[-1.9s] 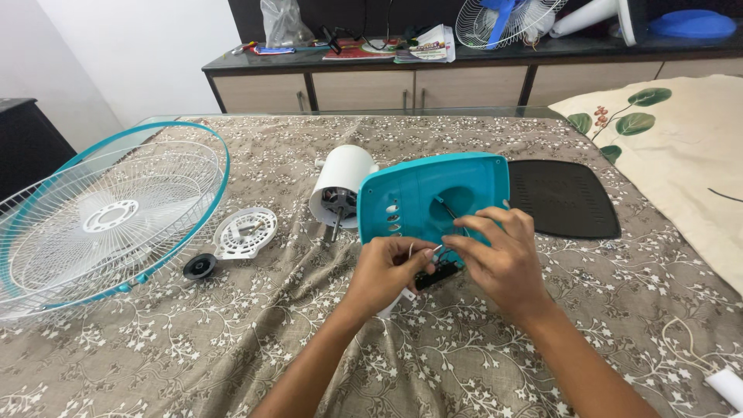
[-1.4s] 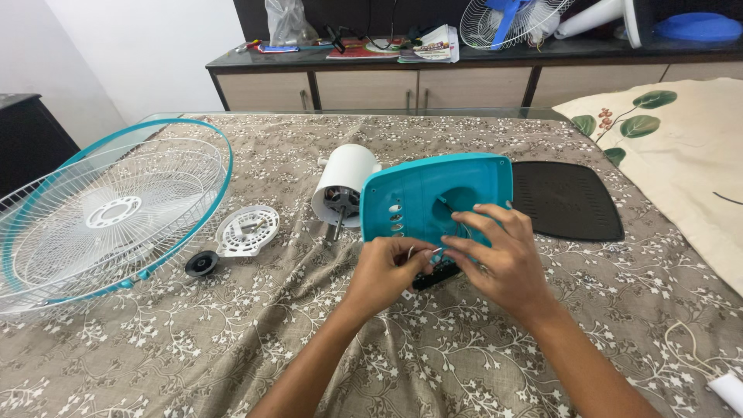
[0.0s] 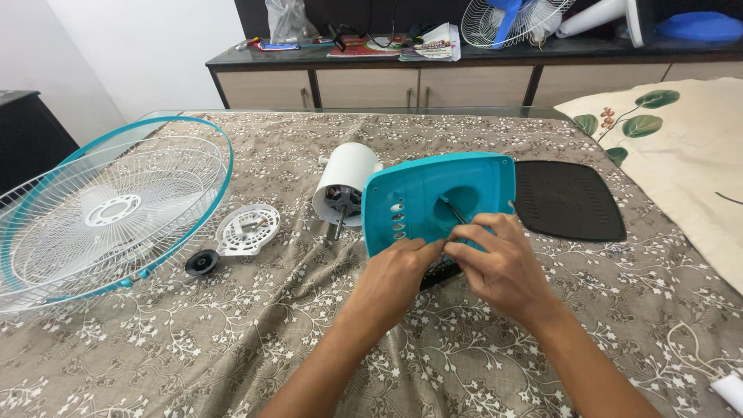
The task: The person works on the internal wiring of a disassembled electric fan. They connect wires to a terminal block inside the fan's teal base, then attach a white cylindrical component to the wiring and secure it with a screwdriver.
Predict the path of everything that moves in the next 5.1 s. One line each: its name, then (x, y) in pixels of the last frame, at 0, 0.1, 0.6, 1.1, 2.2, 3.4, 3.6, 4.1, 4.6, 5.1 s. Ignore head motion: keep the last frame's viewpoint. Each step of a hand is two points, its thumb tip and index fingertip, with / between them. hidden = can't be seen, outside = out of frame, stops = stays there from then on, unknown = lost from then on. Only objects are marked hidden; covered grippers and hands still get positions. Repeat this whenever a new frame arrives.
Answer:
white cylindrical capacitor with wire leads: hidden hidden hidden hidden (423, 270) (569, 232) (565, 237) (568, 243) stops
black switch terminal block with white buttons: (440, 273) (440, 273) (440, 273) (440, 273) hidden (439, 271) (439, 271) (440, 269) (442, 255) (446, 259)
left hand: (418, 265)/(437, 241) (418, 266)/(437, 244) (432, 262)/(434, 259) (416, 262)/(422, 258) (397, 217)/(417, 211) (446, 277)/(437, 257) (438, 291)/(435, 261) (431, 284)/(436, 248) (431, 268)/(438, 235) (439, 280)/(441, 248)
right hand: (458, 259)/(450, 250) (461, 258)/(450, 250) (466, 252)/(451, 248) (444, 262)/(441, 242) (436, 267)/(458, 251) (558, 235)/(577, 219) (559, 244)/(572, 225) (498, 232)/(502, 227) (461, 267)/(459, 242) (469, 266)/(461, 247)

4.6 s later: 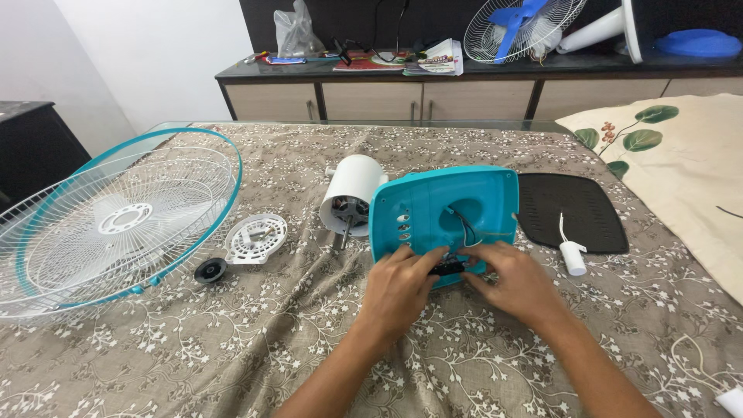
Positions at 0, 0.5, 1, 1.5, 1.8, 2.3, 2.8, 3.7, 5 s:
black switch terminal block with white buttons: (447, 267) (451, 271) (440, 274) (440, 274) (440, 274) (432, 270) (433, 268) hidden (447, 267)
left hand: (436, 280)/(443, 247) (444, 292)/(446, 260) (377, 253)/(356, 232) (388, 243)/(370, 235) (350, 237)/(330, 226) (346, 238)/(339, 227) (344, 227)/(339, 221) (342, 224)/(314, 211) (347, 246)/(340, 214)
right hand: (466, 279)/(463, 255) (474, 278)/(465, 259) (505, 248)/(521, 227) (512, 246)/(520, 237) (495, 233)/(508, 225) (431, 281)/(432, 252) (426, 292)/(420, 269) (433, 286)/(427, 271) (444, 276)/(448, 260)

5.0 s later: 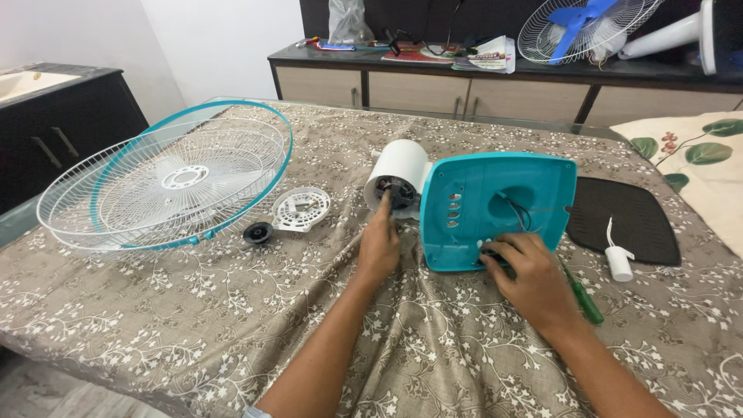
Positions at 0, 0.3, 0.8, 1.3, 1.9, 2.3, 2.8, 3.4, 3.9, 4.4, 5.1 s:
left hand: (388, 226)/(385, 196) (393, 220)/(382, 192) (386, 229)/(367, 184) (376, 218)/(365, 173) (386, 211)/(377, 204) (387, 203)/(376, 215) (390, 208)/(372, 215) (381, 199)/(371, 223) (389, 206)/(378, 213) (393, 204)/(377, 223) (393, 203)/(378, 231)
right hand: (486, 264)/(491, 249) (474, 281)/(520, 251) (488, 266)/(516, 250) (492, 263)/(514, 259) (493, 265)/(513, 263) (495, 263)/(514, 263) (505, 261)/(509, 254) (503, 262)/(506, 256) (456, 254)/(467, 234) (454, 240)/(456, 241) (458, 236)/(454, 236)

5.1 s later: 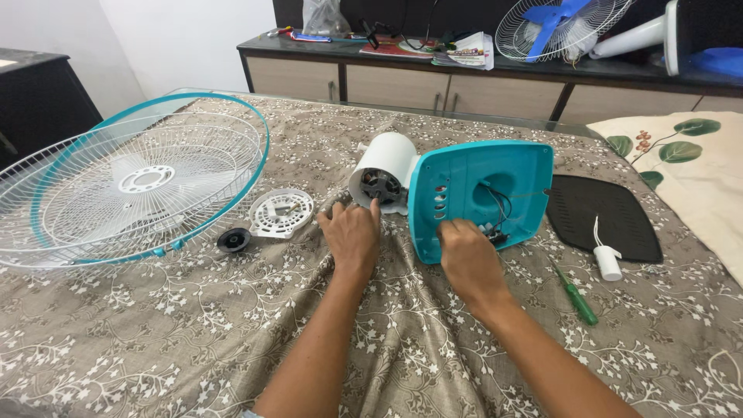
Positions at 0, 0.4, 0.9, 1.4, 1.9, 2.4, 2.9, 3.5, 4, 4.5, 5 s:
left hand: (380, 203)/(364, 233) (379, 208)/(366, 215) (376, 210)/(363, 208) (360, 224)/(364, 182) (363, 223)/(365, 176) (370, 232)/(365, 179) (389, 195)/(387, 192) (429, 219)/(406, 208) (438, 206)/(414, 200) (449, 255)/(439, 258) (461, 233)/(458, 229)
right hand: (448, 236)/(444, 236) (451, 247)/(453, 239) (519, 245)/(539, 229) (524, 242)/(537, 226) (525, 242)/(536, 226) (526, 242)/(536, 228) (530, 243)/(539, 225) (523, 253)/(518, 234) (501, 253)/(503, 239) stops

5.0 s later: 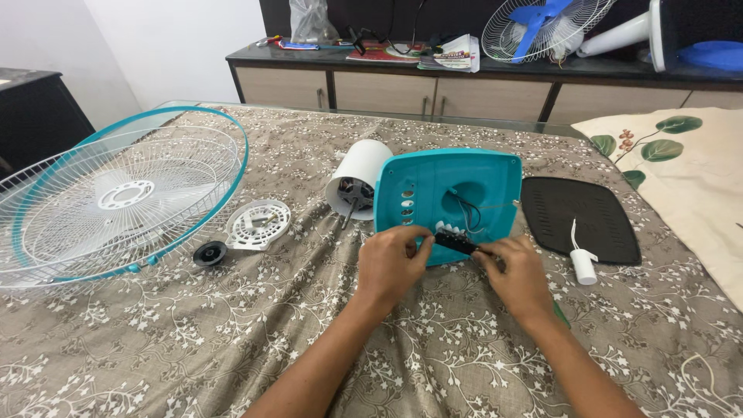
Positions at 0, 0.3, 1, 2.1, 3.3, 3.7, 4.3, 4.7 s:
white cylindrical capacitor with wire leads: (583, 266) (583, 266) hidden (559, 259) (457, 309) hidden hidden hidden
left hand: (431, 239)/(429, 234) (431, 254)/(427, 252) (425, 260)/(417, 263) (462, 267)/(444, 280) (470, 253)/(474, 253) (479, 260)/(476, 257) (482, 266)/(470, 269) (471, 278)/(470, 270)
right hand: (476, 256)/(480, 246) (476, 257)/(477, 247) (520, 242)/(522, 236) (543, 257)/(572, 235) (475, 275)/(479, 260) (489, 266)/(480, 262) (496, 276)/(491, 260) (482, 280)/(483, 262)

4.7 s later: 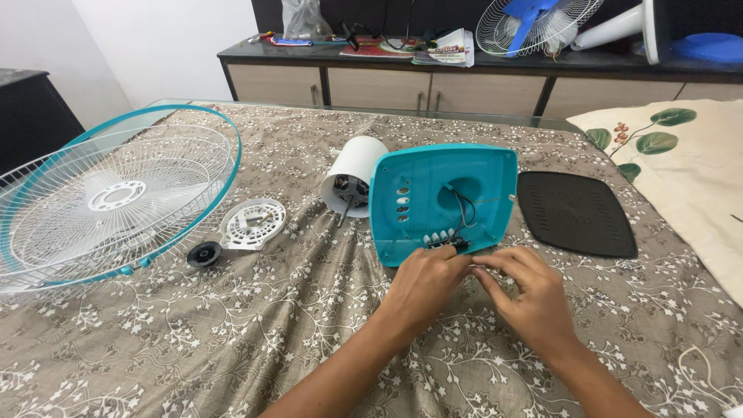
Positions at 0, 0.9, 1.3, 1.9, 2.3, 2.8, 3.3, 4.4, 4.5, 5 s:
left hand: (465, 275)/(464, 267) (456, 283)/(459, 280) (464, 282)/(455, 285) (470, 277)/(469, 268) (468, 281)/(471, 270) (467, 284)/(467, 277) (457, 280)/(461, 278) (464, 283)/(467, 276) (464, 282)/(469, 276) (461, 280)/(463, 277)
right hand: (477, 276)/(477, 258) (479, 278)/(480, 267) (480, 280)/(482, 269) (485, 283)/(484, 268) (479, 284)/(480, 265) (479, 286)/(485, 276) stops

